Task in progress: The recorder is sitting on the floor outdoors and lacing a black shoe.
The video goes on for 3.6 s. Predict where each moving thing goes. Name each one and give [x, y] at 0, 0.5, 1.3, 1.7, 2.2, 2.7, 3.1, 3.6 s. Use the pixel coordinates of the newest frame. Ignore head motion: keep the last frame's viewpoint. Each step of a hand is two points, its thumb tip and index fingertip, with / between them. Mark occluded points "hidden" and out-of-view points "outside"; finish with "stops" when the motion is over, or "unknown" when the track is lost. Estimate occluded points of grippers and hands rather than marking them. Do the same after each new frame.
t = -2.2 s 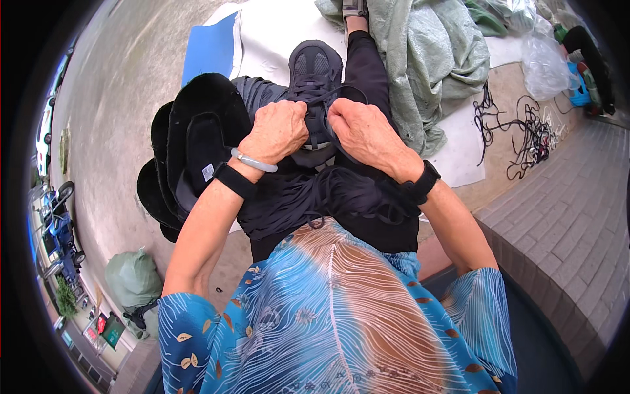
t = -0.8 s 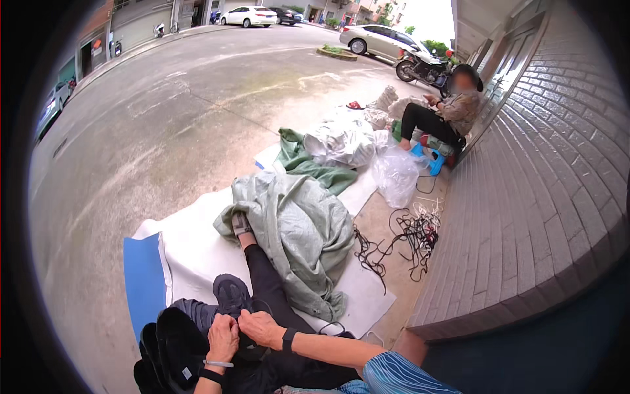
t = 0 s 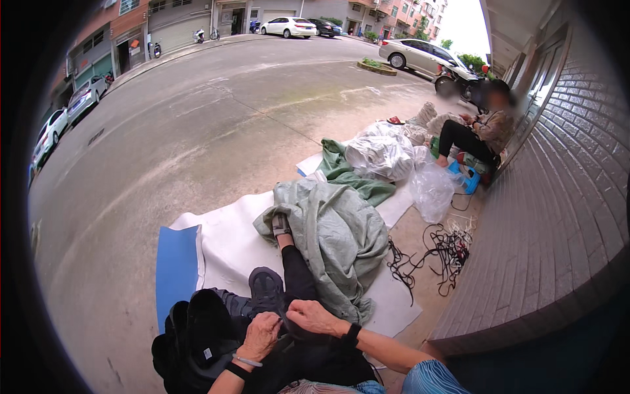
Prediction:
left hand: [283, 324]/[281, 322] [380, 368]/[383, 375] [296, 332]/[300, 338] [294, 330]/[299, 339] [294, 334]/[301, 341] [291, 332]/[294, 337] [269, 312]/[264, 311] [267, 313]/[262, 314]
right hand: [291, 315]/[292, 314] [308, 307]/[312, 311] [278, 316]/[271, 314] [276, 328]/[269, 321] [275, 334]/[272, 324] [288, 325]/[288, 324] [282, 310]/[283, 307] [281, 310]/[283, 308]

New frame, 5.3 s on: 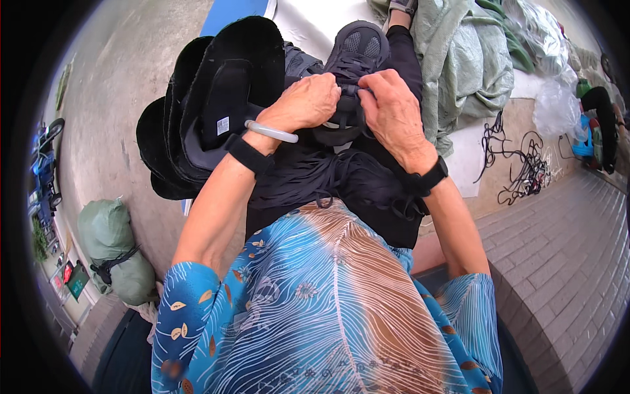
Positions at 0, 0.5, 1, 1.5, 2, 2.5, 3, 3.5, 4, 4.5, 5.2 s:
left hand: [339, 92]/[330, 92] [126, 74]/[132, 78] unknown
right hand: [363, 94]/[363, 84] [332, 152]/[341, 153] [445, 150]/[448, 166] [431, 114]/[433, 112] [369, 93]/[376, 90] [364, 99]/[372, 103] [358, 102]/[371, 103] [358, 103]/[368, 103] [363, 98]/[370, 103] [358, 96]/[364, 90] [369, 98]/[371, 94]

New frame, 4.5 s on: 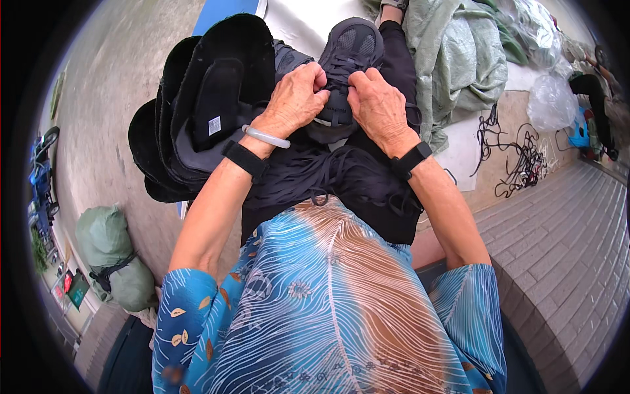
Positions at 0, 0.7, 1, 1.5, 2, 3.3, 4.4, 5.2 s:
left hand: [326, 94]/[317, 84] [328, 92]/[324, 85] [325, 86]/[322, 80] [322, 91]/[321, 80] [316, 88]/[320, 79] [333, 87]/[332, 81] [320, 86]/[319, 76] [317, 97]/[307, 94]
right hand: [351, 92]/[356, 85] [362, 93]/[363, 89] [362, 87]/[364, 85] [355, 106]/[366, 105] [355, 104]/[361, 105] [360, 99]/[361, 95] [359, 93]/[364, 86] [360, 83]/[366, 83]

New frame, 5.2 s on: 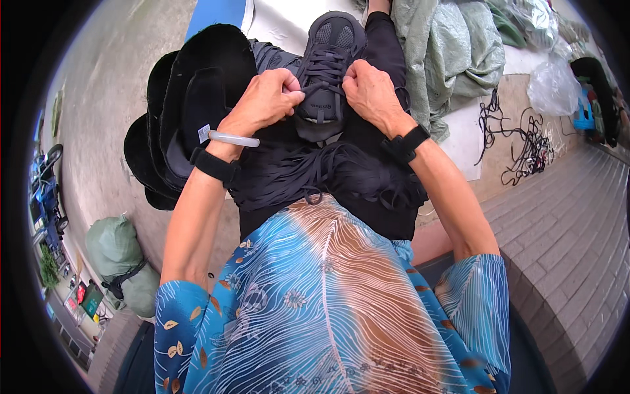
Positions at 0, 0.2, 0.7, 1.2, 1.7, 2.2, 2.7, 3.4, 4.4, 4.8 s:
dark gray mesh shoe upper: [326, 76] [327, 73] [329, 72] [328, 72] [332, 72] [329, 74] [331, 75] [331, 60] [329, 71] [329, 74]
dark gray flat shoelace: [324, 79] [325, 73] [329, 72] [327, 72] [333, 72] [328, 76] [331, 75] [330, 67] [329, 73] [328, 77]
left hand: [303, 95]/[292, 94] [308, 82]/[294, 86] [313, 80]/[298, 80] [296, 78]/[288, 79] [316, 78]/[313, 72] [307, 80]/[301, 78] [313, 79]/[313, 76] [315, 82]/[314, 73] [312, 83]/[297, 83] [303, 77]/[297, 80]
right hand: [346, 77]/[353, 77] [338, 99]/[351, 85] [348, 98]/[356, 95] [347, 98]/[352, 84] [347, 86]/[352, 80] [349, 82]/[350, 83] [351, 83]/[355, 80] [336, 107]/[333, 87] [339, 108]/[332, 80] [351, 99]/[352, 81]

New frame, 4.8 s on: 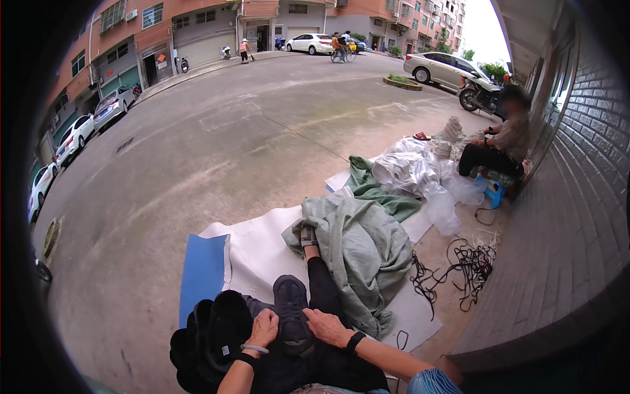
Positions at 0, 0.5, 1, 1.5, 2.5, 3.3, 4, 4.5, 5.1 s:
left hand: [278, 317]/[274, 320] [199, 297]/[201, 289] [100, 308]/[100, 296] [191, 318]/[194, 313] [272, 323]/[272, 323] [276, 317]/[277, 318] stops
right hand: [310, 324]/[307, 313] [345, 300]/[340, 298] [446, 256]/[443, 254] [467, 252]/[466, 247] [309, 328]/[306, 326] [315, 317]/[314, 317] [294, 323]/[293, 318] [298, 324]/[291, 317] [303, 327]/[301, 323]

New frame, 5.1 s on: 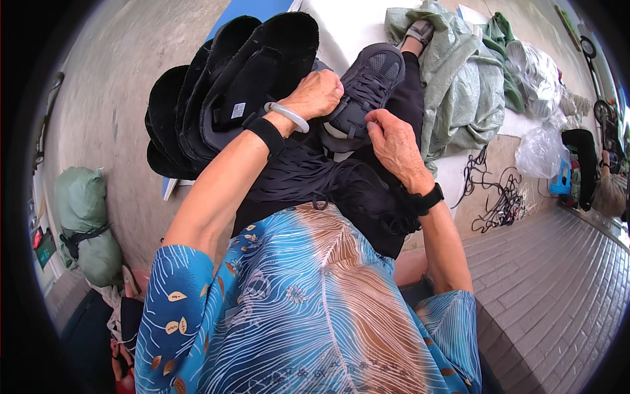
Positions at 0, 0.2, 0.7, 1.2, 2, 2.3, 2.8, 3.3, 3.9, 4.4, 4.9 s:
dark gray mesh shoe upper: [362, 95] [366, 97] [370, 98] [371, 97] [370, 93] [371, 92] [370, 92] [385, 104] [385, 103] [385, 103] [370, 97]
dark gray flat shoelace: [365, 93] [367, 97] [363, 95] [366, 94] [362, 89] [362, 90] [363, 90] [393, 116] [399, 131] [394, 135] [382, 119]
left hand: [339, 90]/[334, 93] [341, 92]/[336, 92] [334, 99]/[336, 89] [338, 99]/[347, 95] [364, 117]/[363, 114] [362, 116]/[362, 109] [360, 114]/[359, 110] [364, 227]/[348, 231] [379, 336]/[359, 336] [364, 175]/[350, 181] [342, 92]/[342, 88]
right hand: [371, 126]/[370, 118] [385, 135]/[382, 132] [385, 113]/[384, 112] [387, 112]/[385, 115] [381, 111]/[381, 116] [376, 114]/[378, 113] [370, 122]/[375, 115] [359, 167]/[367, 140] [414, 225]/[401, 221] [398, 214]/[382, 216] [389, 215]/[365, 218]

